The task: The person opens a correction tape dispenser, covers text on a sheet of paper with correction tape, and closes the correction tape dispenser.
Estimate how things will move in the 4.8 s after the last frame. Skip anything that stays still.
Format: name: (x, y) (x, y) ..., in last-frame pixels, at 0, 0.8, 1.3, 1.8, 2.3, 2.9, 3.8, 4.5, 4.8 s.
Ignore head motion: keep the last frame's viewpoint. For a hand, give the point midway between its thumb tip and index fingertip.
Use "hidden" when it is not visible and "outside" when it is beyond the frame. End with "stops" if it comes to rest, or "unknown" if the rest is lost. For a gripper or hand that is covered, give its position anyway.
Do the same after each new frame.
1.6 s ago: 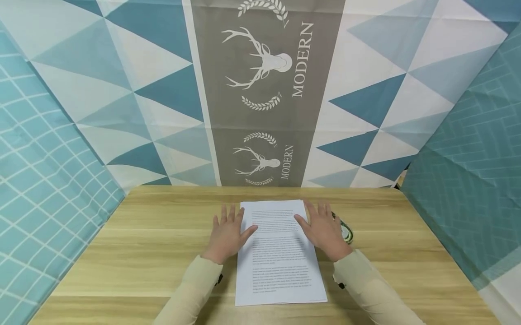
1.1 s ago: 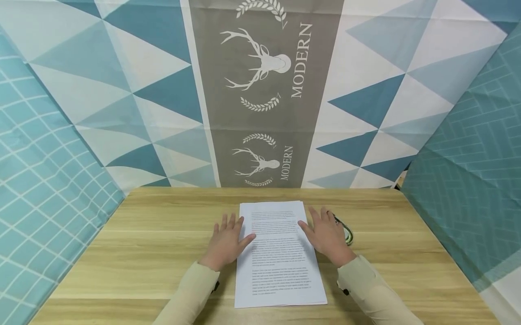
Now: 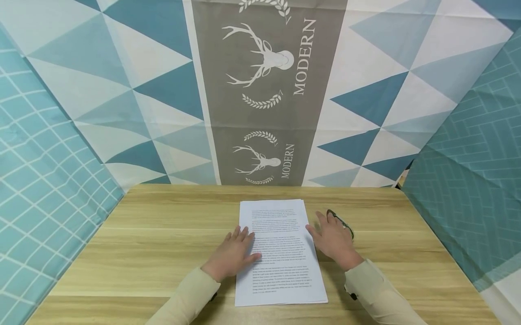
green and black correction tape dispenser: (342, 223) (337, 219) (333, 221) (336, 225) (336, 226) (337, 227) (336, 225) (327, 221) (322, 221)
small dark dispenser cap: (331, 213) (330, 212) (329, 213) (330, 214) (330, 214) (329, 213) (323, 212) (311, 211) (302, 213)
right hand: (310, 220) (313, 222) (330, 222) (339, 225) (343, 231) (343, 234) (340, 228) (331, 221) (324, 222)

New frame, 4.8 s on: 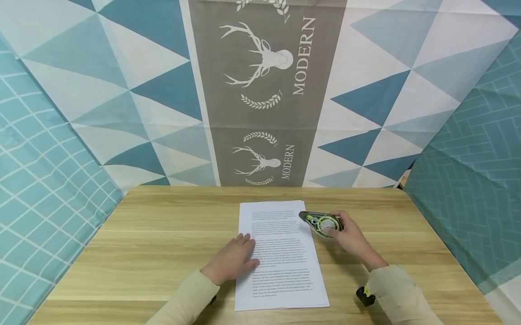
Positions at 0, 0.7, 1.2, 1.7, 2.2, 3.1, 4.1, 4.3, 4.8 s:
green and black correction tape dispenser: (322, 224) (309, 228) (296, 231) (289, 235) (284, 237) (284, 237) stops
small dark dispenser cap: (303, 215) (287, 225) (275, 231) (267, 237) (261, 239) (261, 239) (263, 238) (262, 239) (262, 242)
left hand: (251, 254) (246, 240) (254, 238) (262, 238) (264, 243) (266, 242) (266, 244) (265, 245) (265, 250)
right hand: (325, 223) (309, 227) (296, 232) (288, 236) (284, 239) (281, 243) (284, 243) (284, 243) (284, 247)

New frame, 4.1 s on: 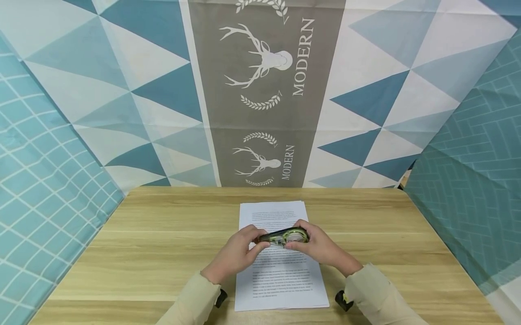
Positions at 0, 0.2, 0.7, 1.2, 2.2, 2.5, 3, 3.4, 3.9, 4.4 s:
green and black correction tape dispenser: (286, 237) (285, 237) (286, 241) (295, 236) (306, 234) (308, 235) stops
small dark dispenser cap: (263, 238) (262, 239) (261, 242) (255, 237) (230, 237) (221, 239) (211, 244) (210, 247) (209, 246) hidden
left hand: (266, 244) (265, 245) (265, 250) (257, 245) (229, 242) (220, 243) (210, 249) stops
right hand: (283, 243) (283, 244) (284, 248) (290, 243) (301, 237) (302, 237) stops

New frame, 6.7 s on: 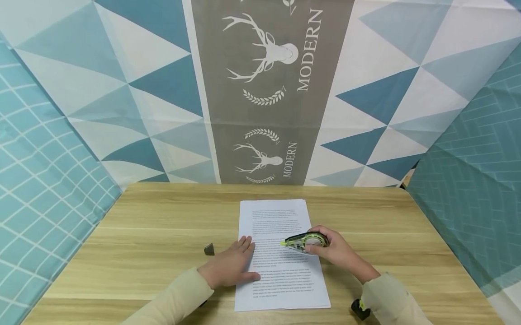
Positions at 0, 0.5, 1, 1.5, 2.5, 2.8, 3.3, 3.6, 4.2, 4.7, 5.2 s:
green and black correction tape dispenser: (307, 242) (303, 245) (300, 252) (297, 254) (294, 257) (291, 258) (287, 257) (285, 258) (283, 258) (284, 258) (289, 258)
right hand: (301, 244) (297, 249) (295, 256) (292, 257) (288, 261) (284, 261) (279, 261) (277, 262) (276, 262) (278, 261) (283, 262)

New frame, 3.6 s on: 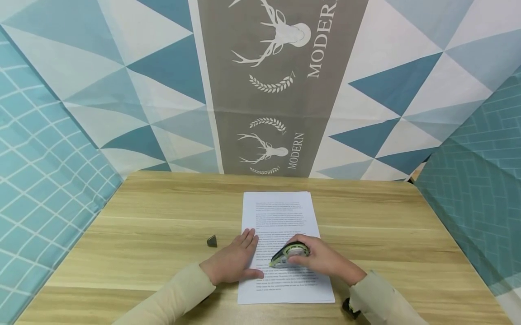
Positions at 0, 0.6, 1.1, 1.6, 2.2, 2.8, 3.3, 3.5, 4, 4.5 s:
green and black correction tape dispenser: (290, 254) (288, 254) (289, 253) (294, 254) (299, 253) (301, 253) (303, 253) (304, 252) (310, 246) (310, 234)
right hand: (282, 257) (281, 258) (283, 257) (288, 258) (293, 257) (294, 258) (296, 258) (298, 256) (302, 250) (304, 236)

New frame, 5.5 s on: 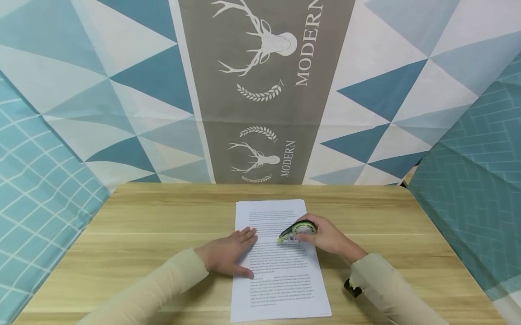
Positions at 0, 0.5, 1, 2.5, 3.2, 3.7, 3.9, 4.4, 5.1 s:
green and black correction tape dispenser: (297, 231) (291, 231) (285, 231) (280, 230) (281, 230) (287, 228) (287, 229) (285, 230) (290, 230)
right hand: (291, 233) (283, 234) (277, 234) (272, 234) (274, 234) (279, 232) (279, 233) (278, 234) (283, 233)

